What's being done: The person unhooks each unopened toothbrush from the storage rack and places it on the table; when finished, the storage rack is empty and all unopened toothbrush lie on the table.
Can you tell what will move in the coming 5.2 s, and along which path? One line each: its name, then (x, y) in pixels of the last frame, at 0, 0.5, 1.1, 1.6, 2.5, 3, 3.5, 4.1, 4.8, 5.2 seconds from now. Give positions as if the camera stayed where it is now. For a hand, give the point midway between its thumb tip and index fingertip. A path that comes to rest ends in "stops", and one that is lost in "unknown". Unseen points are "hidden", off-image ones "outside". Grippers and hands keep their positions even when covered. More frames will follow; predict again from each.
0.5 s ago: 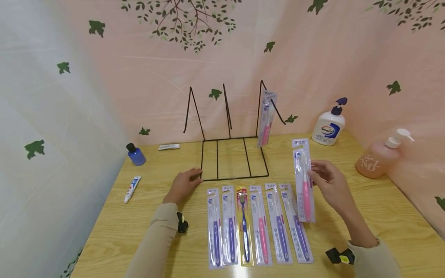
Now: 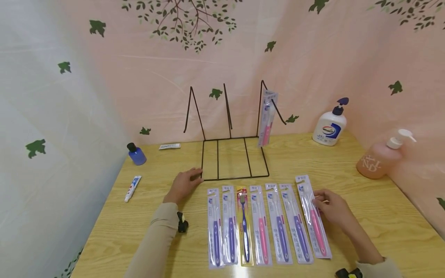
packaged pink toothbrush: (267, 119) (267, 119) (267, 119) (267, 119) (268, 123) (273, 135) (285, 154) (303, 166) (333, 212) (334, 219)
right hand: (313, 196) (315, 205) (304, 169) (283, 130) (275, 123) (281, 127) (292, 143) (311, 155) (333, 191) (333, 200)

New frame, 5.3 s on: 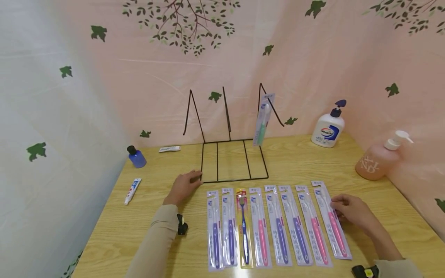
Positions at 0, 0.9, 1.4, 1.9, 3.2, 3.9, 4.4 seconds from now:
packaged green toothbrush: (264, 120) (264, 120) (264, 120) (261, 123) (285, 158) (331, 183) hidden
right hand: (332, 201) (303, 156) (274, 123) (270, 118) (291, 144) (333, 163) unknown

